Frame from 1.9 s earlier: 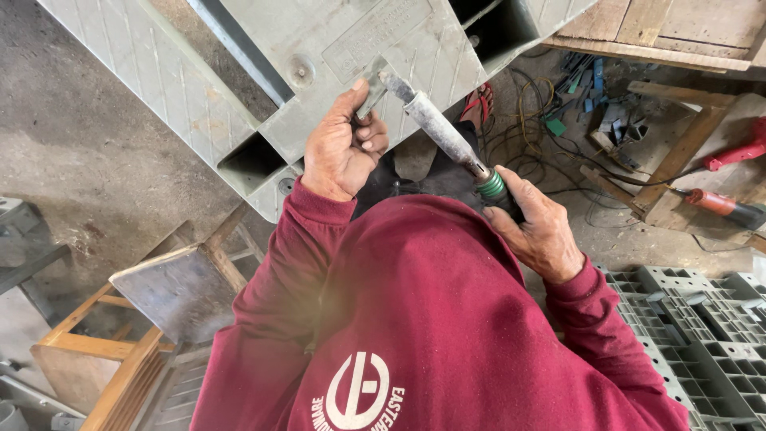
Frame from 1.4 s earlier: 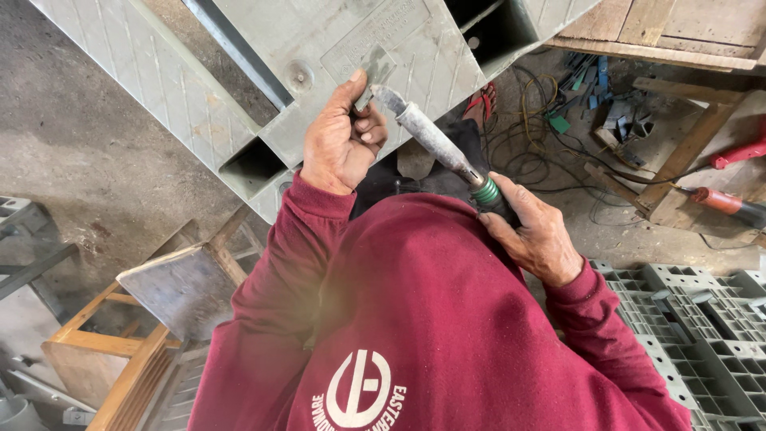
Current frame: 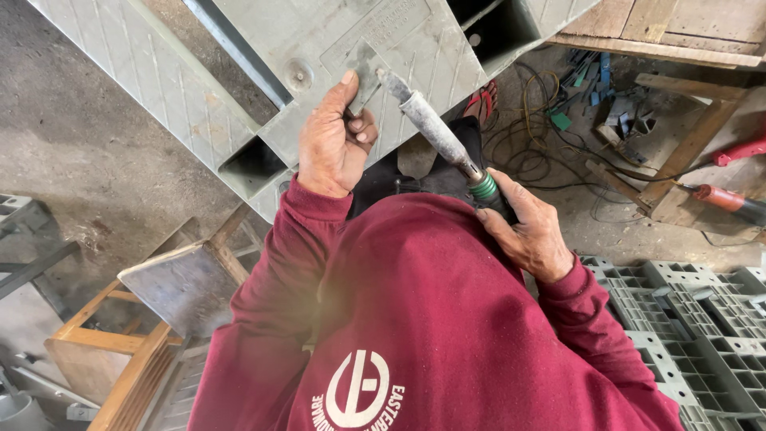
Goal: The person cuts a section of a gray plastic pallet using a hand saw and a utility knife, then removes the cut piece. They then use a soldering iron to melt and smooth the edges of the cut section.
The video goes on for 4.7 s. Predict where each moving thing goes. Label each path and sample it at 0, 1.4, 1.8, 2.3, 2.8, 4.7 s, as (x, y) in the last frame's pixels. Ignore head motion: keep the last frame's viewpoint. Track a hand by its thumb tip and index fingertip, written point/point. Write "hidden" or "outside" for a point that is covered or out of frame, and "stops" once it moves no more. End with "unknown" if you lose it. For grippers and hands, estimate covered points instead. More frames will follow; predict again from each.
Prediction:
green-handled soldering iron: (470, 171) (603, 115) (641, 80) (636, 75) (634, 76) (645, 76)
small gray plastic piece: (365, 74) (445, 12) outside outside outside outside
left hand: (343, 79)/(351, 90) (443, 32)/(426, 33) outside outside outside outside
right hand: (482, 213)/(492, 168) (583, 159)/(606, 127) (626, 127)/(649, 90) (619, 123)/(642, 86) (619, 122)/(641, 86) (624, 131)/(625, 96)

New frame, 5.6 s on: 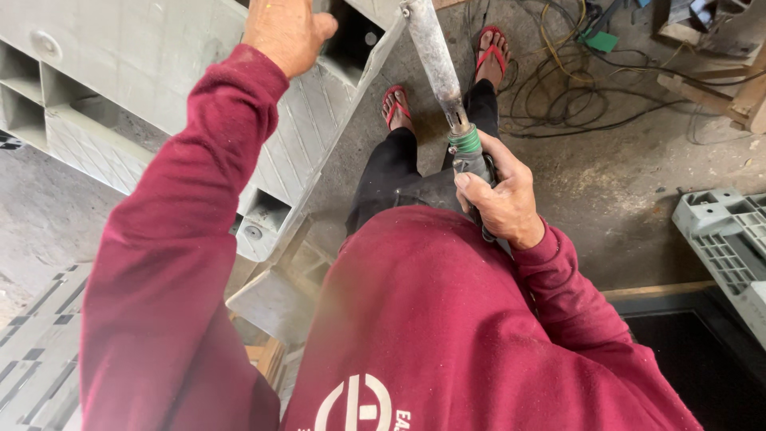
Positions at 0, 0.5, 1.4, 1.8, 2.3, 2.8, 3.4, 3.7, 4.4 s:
green-handled soldering iron: (456, 117) (452, 114) (452, 113) (455, 107) (466, 93) (453, 92) (462, 71) (471, 60) (464, 68)
small gray plastic piece: (320, 29) (328, 20) (348, 5) (355, 8) outside outside outside outside outside
left hand: (326, 28)/(317, 26) (343, 44)/(328, 35) (357, 20)/(343, 17) (366, 24)/(347, 22) outside outside outside outside outside
right hand: (454, 174)/(458, 127) (454, 174)/(459, 128) (448, 170)/(457, 122) (451, 169)/(459, 120) (474, 175)/(474, 111) (455, 158)/(473, 100) (486, 130)/(465, 95) (490, 120)/(468, 85) (485, 118)/(449, 93)

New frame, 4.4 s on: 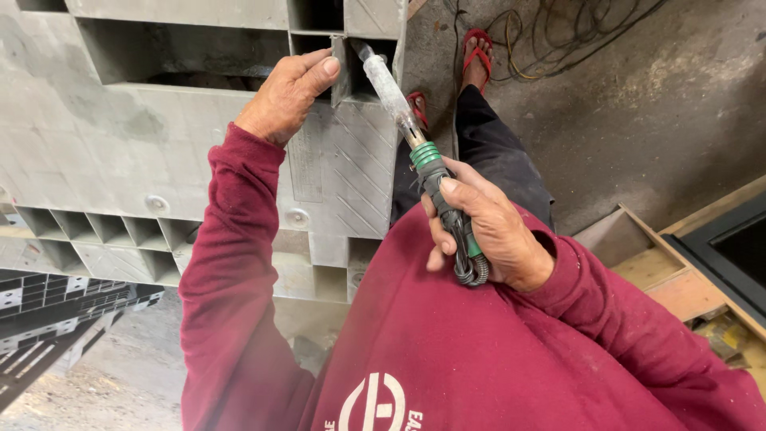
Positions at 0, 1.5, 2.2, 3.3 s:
green-handled soldering iron: (418, 144) (423, 142) (404, 131) (401, 164)
small gray plastic piece: (339, 69) (322, 51) (317, 87) (306, 75)
left hand: (336, 62)/(344, 53) (328, 81)/(311, 65) (323, 111)/(305, 96) (309, 97)/(304, 91)
right hand: (450, 181)/(422, 161) (463, 193)/(430, 157) (459, 196)/(431, 130) (434, 211)/(416, 170)

